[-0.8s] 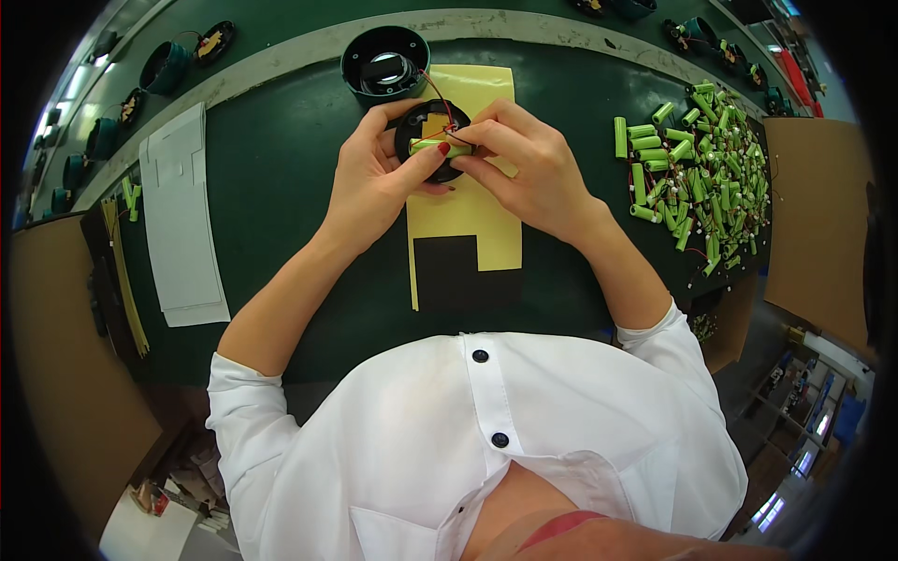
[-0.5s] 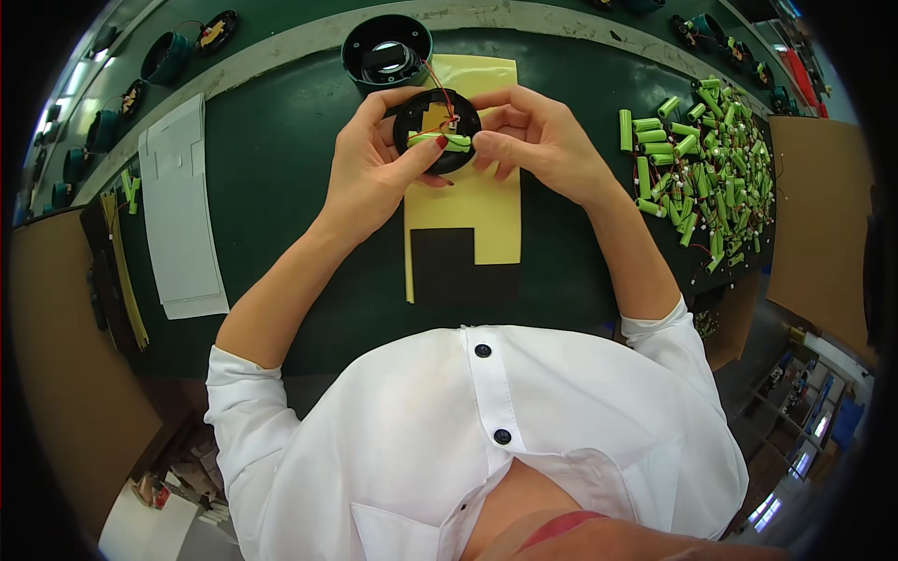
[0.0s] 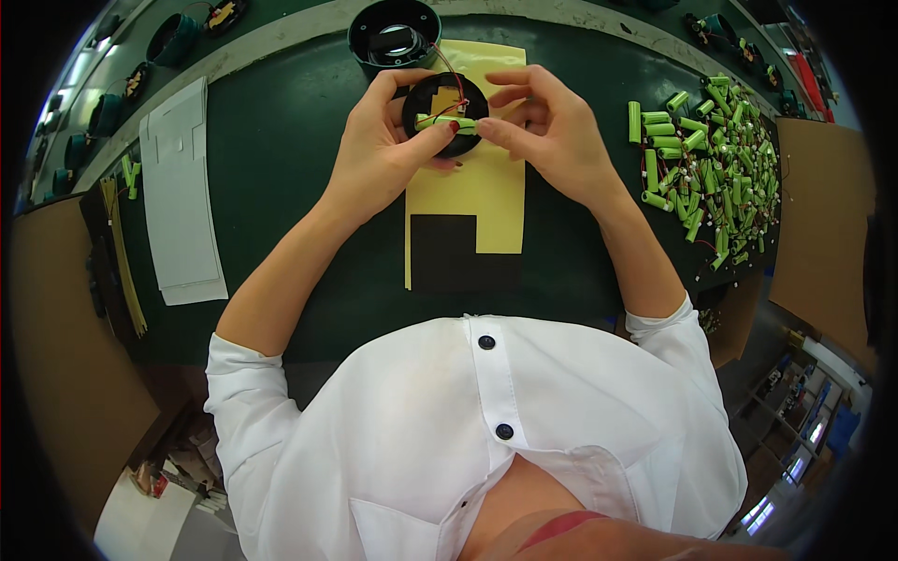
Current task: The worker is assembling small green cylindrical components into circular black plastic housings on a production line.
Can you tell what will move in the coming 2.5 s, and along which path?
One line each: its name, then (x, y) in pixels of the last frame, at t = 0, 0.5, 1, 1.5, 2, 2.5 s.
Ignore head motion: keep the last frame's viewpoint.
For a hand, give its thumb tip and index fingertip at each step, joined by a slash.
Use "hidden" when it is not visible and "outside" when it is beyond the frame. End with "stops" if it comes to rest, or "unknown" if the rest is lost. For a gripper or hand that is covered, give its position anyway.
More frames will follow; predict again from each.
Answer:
black round base with circuit board and green battery: (445, 115) (439, 112) (437, 115) (433, 120) (390, 122) (327, 3)
dark green cup-shaped housing: (394, 39) (394, 39) (394, 39) (394, 39) (400, 45) outside
small black adhesive pad: hidden (483, 258) (459, 126) (448, 136) hidden hidden
left hand: (454, 123)/(437, 78) (446, 116)/(432, 76) (443, 118)/(429, 79) (427, 127)/(430, 87) (381, 122)/(401, 68) outside
right hand: (485, 118)/(495, 91) (517, 307)/(516, 269) (470, 129)/(489, 100) (463, 152)/(476, 128) (757, 138)/(762, 137) (807, 161)/(807, 151)

